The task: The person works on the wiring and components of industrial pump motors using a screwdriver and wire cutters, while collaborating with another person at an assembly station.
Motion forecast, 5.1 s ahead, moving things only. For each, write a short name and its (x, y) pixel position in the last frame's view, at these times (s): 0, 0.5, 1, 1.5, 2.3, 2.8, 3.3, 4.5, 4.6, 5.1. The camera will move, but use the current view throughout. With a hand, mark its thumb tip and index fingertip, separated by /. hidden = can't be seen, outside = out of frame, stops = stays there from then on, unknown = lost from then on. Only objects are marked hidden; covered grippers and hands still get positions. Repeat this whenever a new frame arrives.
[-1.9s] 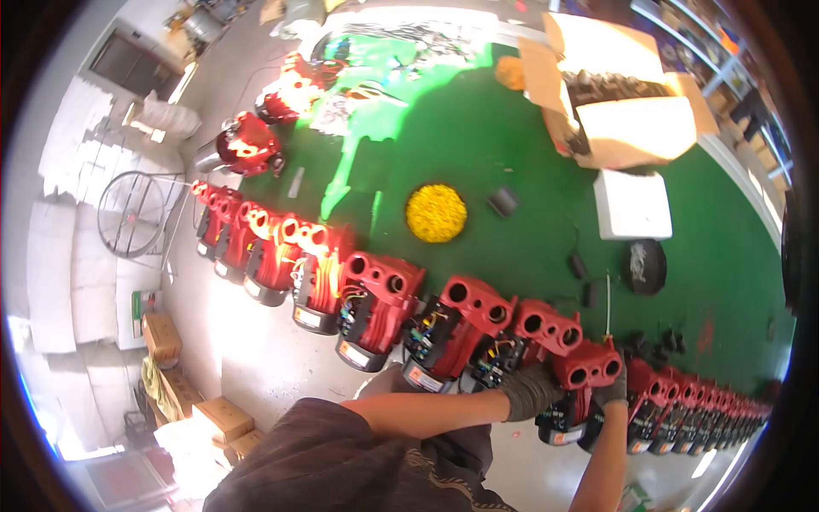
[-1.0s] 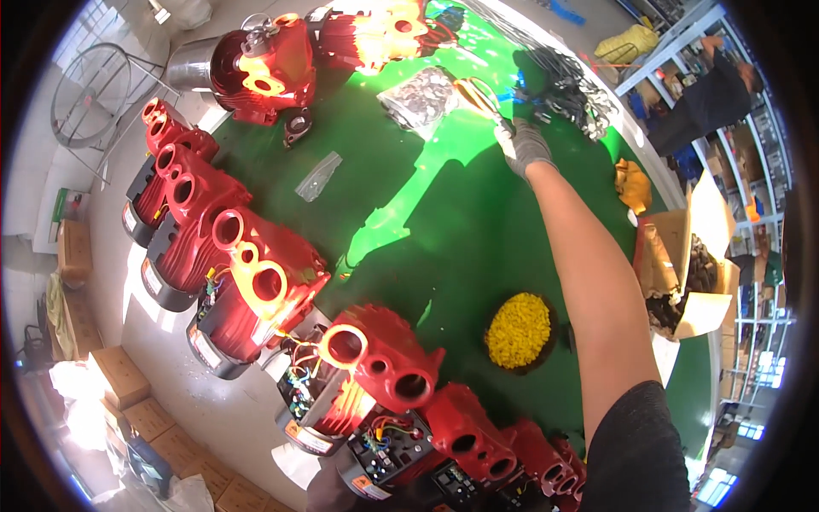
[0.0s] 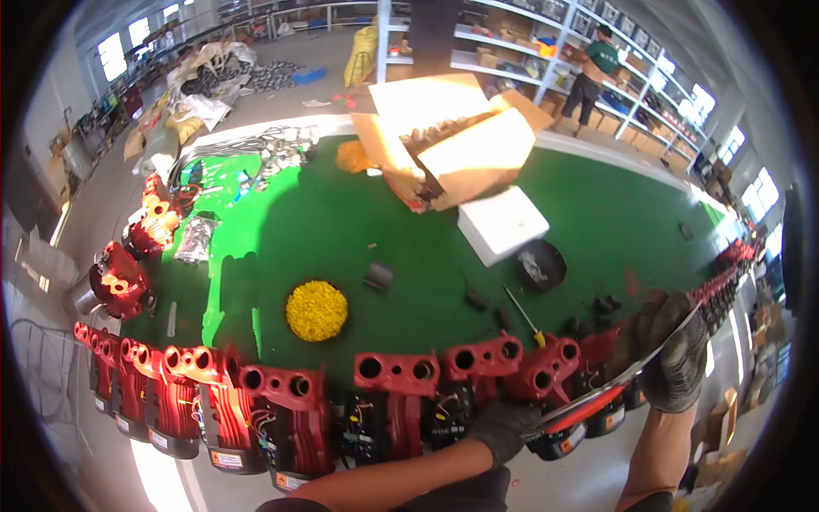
red-handled scissors: (608, 390) outside outside (518, 471) (512, 452) (512, 450) (515, 445) (511, 447) (513, 451) (567, 480)
left hand: (535, 426)/(538, 415) (501, 382)/(506, 382) (499, 376)/(504, 372) (527, 393)/(528, 386) (527, 396)/(529, 392) (530, 402)/(532, 395) (524, 394)/(528, 388) (532, 400)/(531, 394) (533, 400)/(533, 394) (529, 396)/(527, 390)
right hand: (684, 342)/(659, 335) (546, 502)/(534, 497) (509, 498)/(486, 500) (499, 466)/(517, 451) (496, 443)/(510, 432) (497, 440)/(512, 426) (500, 441)/(520, 427) (498, 437)/(505, 428) (501, 439)/(511, 429) (558, 452)/(572, 448)

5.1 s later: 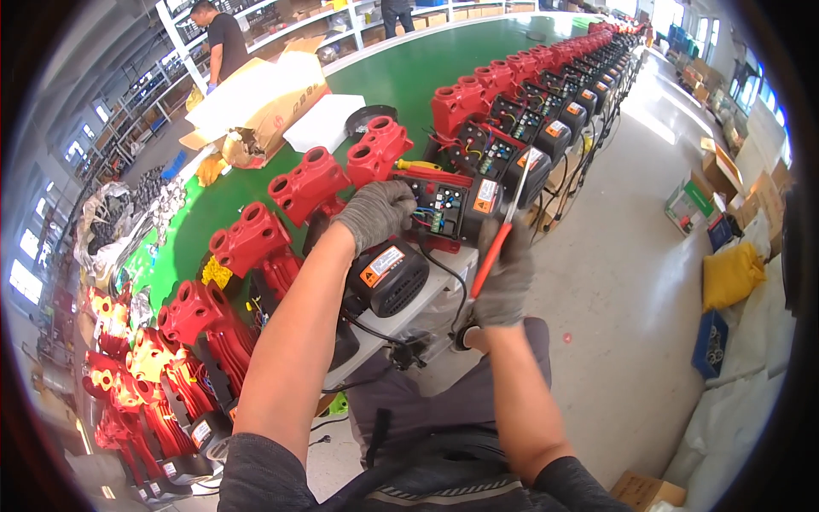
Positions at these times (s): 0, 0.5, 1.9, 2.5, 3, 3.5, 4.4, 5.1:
red-handled scissors: (502, 230) (439, 260) (433, 267) (436, 265) (431, 267) (511, 264) (436, 262) (433, 264)
left hand: (413, 207)/(413, 207) (411, 205)/(415, 200) (429, 222)/(419, 210) (414, 209)/(416, 208) (417, 211)/(419, 207) (416, 208)/(417, 209) (407, 205)/(414, 207) (411, 211)/(412, 208)
right hand: (485, 227)/(499, 214) (436, 270)/(451, 255) (424, 268)/(440, 258) (430, 270)/(445, 257) (422, 269)/(436, 263) (497, 269)/(505, 254) (436, 270)/(446, 249) (426, 263)/(431, 261)

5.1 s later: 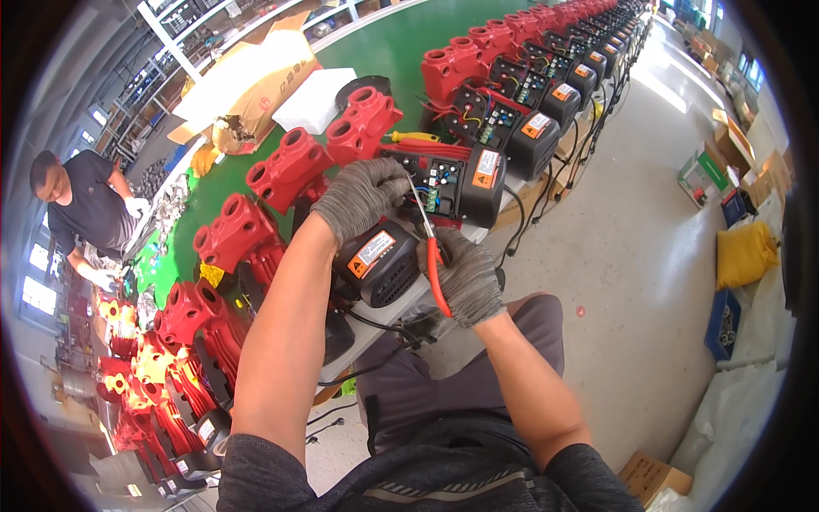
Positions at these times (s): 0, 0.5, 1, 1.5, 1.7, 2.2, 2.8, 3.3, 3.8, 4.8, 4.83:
red-handled scissors: (431, 246) (427, 251) (437, 246) (444, 243) (446, 243) (441, 246) (432, 251) (438, 253) (434, 248) (509, 267) (484, 255)
right hand: (423, 245)/(430, 241) (420, 254)/(433, 238) (433, 254)/(445, 231) (448, 249)/(457, 225) (448, 250)/(455, 224) (440, 251)/(449, 234) (427, 257)/(444, 244) (437, 257)/(444, 243) (427, 253)/(436, 245) (494, 260)/(506, 232) (479, 258)/(493, 230)

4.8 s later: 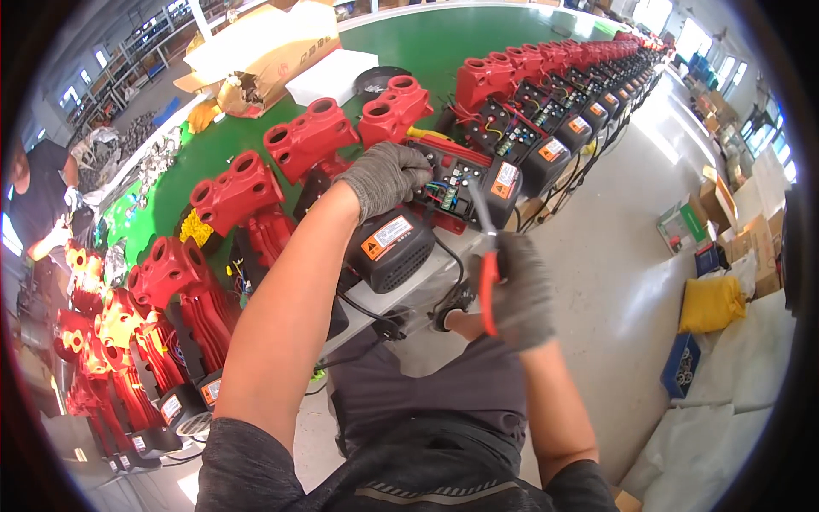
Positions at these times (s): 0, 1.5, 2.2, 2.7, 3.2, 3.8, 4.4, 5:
red-handled scissors: (489, 260) (574, 242) (455, 242) (451, 238) (731, 256) (487, 77) (427, 87) hidden
right hand: (485, 262)/(500, 238) (564, 225)/(570, 211) (457, 250)/(470, 231) (451, 245)/(463, 231) (726, 225)/(706, 210) (482, 75)/(493, 56) (443, 74)/(442, 71) (460, 179)/(446, 158)

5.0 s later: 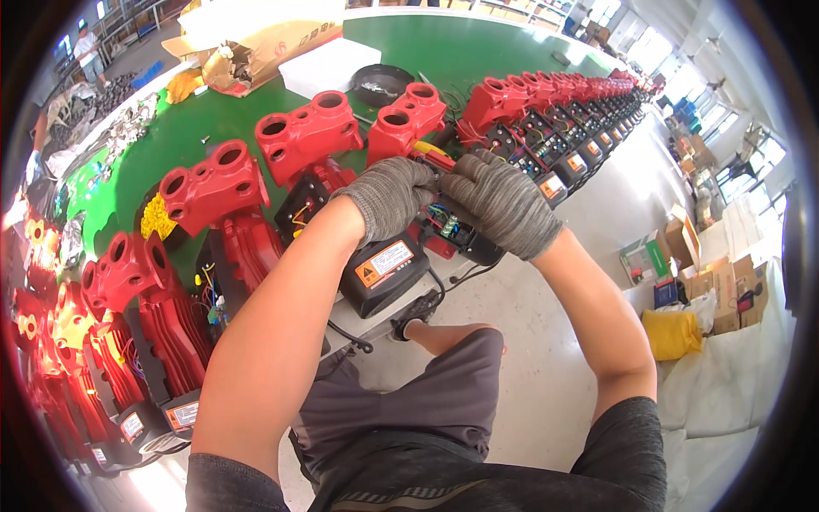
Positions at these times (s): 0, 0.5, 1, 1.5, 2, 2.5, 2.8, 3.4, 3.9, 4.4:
left hand: (431, 199)/(435, 195) (430, 201)/(438, 194) (432, 197)/(443, 189) (432, 198)/(442, 191) (419, 199)/(434, 188) (421, 202)/(433, 187) (420, 205)/(426, 198) (417, 196)/(423, 190) (406, 188)/(409, 181) (419, 210)/(426, 204)
right hand: (458, 204)/(447, 179) (451, 200)/(456, 190) (458, 206)/(439, 189) (468, 200)/(465, 182) (451, 218)/(434, 190) (440, 202)/(444, 200) (472, 192)/(475, 188) (480, 222)/(491, 189) (437, 212)/(438, 191) (446, 193)/(440, 182)

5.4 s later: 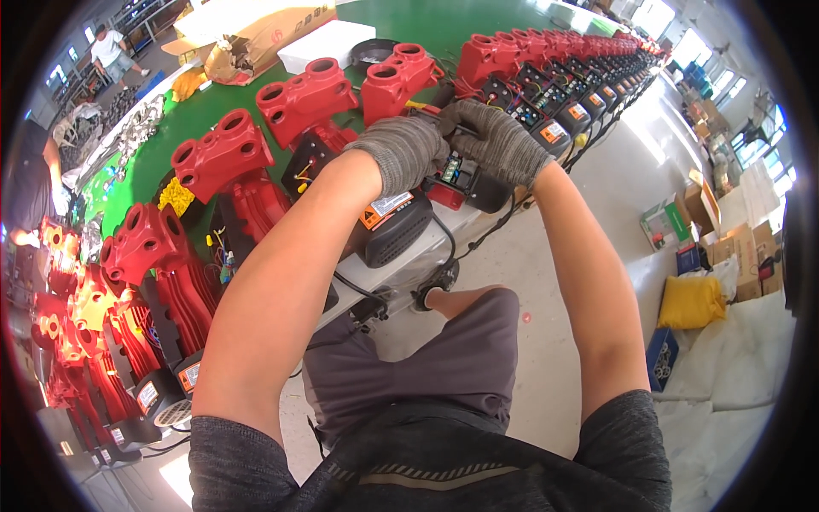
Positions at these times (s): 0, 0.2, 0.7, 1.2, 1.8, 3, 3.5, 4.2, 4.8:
black capacitor with wire leads: hidden hidden hidden hidden hidden (466, 248) (455, 286) (466, 310) (467, 312)
left hand: (431, 165)/(435, 163) (432, 164)/(433, 162) (433, 159)/(433, 158) (426, 183)/(433, 179) (422, 185)/(435, 180) (450, 239)/(453, 246) (446, 222)/(451, 215) (446, 291)/(444, 285) (465, 305)/(461, 285)
right hand: (453, 141)/(445, 127) (454, 141)/(445, 127) (457, 141)/(448, 125) (446, 25)/(436, 21) (450, 115)/(441, 107) (505, 223)/(492, 211) (468, 241)/(458, 237) (474, 293)/(466, 278) (487, 312)/(479, 288)

